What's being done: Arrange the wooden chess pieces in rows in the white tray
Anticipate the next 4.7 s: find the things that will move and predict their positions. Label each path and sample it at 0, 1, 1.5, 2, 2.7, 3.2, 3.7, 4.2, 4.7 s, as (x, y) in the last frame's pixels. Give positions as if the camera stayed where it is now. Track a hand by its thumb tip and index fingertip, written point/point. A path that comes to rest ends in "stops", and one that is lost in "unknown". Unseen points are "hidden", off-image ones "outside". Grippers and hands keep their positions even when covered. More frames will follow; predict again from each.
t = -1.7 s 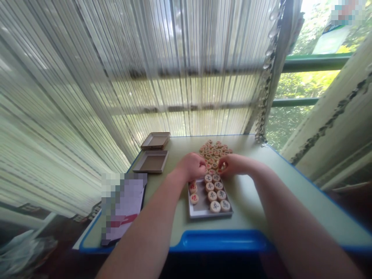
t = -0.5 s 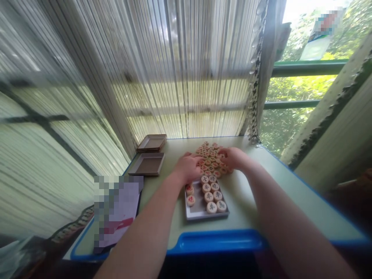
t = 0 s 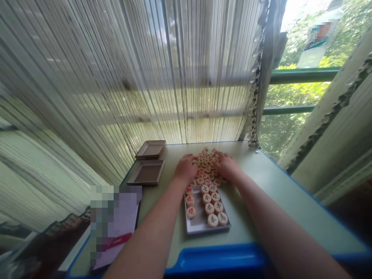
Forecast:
left hand: (195, 162)/(197, 158) (194, 155)/(198, 153) (195, 155)/(199, 154) (195, 154)/(199, 154) (195, 155)/(198, 154) (197, 156)/(198, 158) (199, 157)/(199, 159) (201, 158)/(201, 160) (192, 154)/(196, 155)
right hand: (215, 161)/(216, 152) (215, 154)/(212, 151) (216, 154)/(213, 150) (215, 153)/(213, 152) (212, 154)/(212, 154) (217, 158)/(213, 154) (216, 159)/(215, 158) (215, 159)/(214, 156) (217, 155)/(217, 155)

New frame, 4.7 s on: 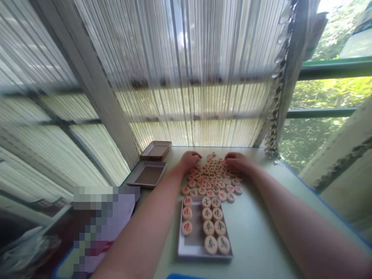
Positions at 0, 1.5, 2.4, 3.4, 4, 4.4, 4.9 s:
left hand: (197, 158)/(201, 159) (185, 175)/(187, 174) (199, 182)/(198, 180) (189, 177)/(197, 171) (188, 178)/(194, 173) (191, 178)/(196, 174) (200, 182)/(202, 180)
right hand: (224, 161)/(225, 161) (209, 172)/(204, 172) (208, 185)/(207, 183) (226, 175)/(222, 172) (210, 180)/(207, 178) (214, 180)/(211, 179) (210, 183)/(207, 181)

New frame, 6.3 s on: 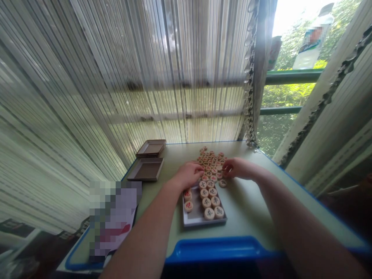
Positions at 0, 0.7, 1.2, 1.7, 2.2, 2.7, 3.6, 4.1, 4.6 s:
left hand: (204, 173)/(206, 173) (204, 170)/(205, 171) (203, 170)/(203, 170) (203, 169)/(203, 169) (203, 169)/(203, 169) (197, 167)/(196, 167) (189, 172)/(192, 166) (188, 168)/(190, 165) (189, 170)/(195, 164)
right hand: (227, 176)/(223, 172) (218, 166)/(221, 173) (218, 168)/(220, 168) (218, 168)/(219, 168) (220, 169)/(217, 168) (218, 170)/(218, 167) (220, 167)/(218, 163) (219, 167)/(219, 167) (207, 168)/(204, 167)

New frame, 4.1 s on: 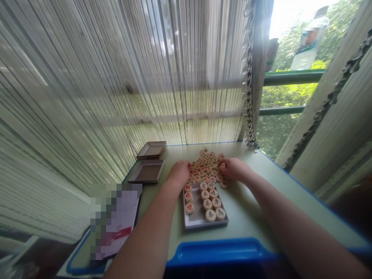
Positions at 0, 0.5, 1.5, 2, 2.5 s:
left hand: (188, 170)/(191, 167) (189, 172)/(196, 166) (196, 168)/(198, 169) (190, 165)/(194, 164) (186, 165)/(192, 164)
right hand: (219, 168)/(219, 168) (208, 169)/(205, 168) (209, 167)/(205, 165) (222, 161)/(216, 158) (228, 159)/(224, 155)

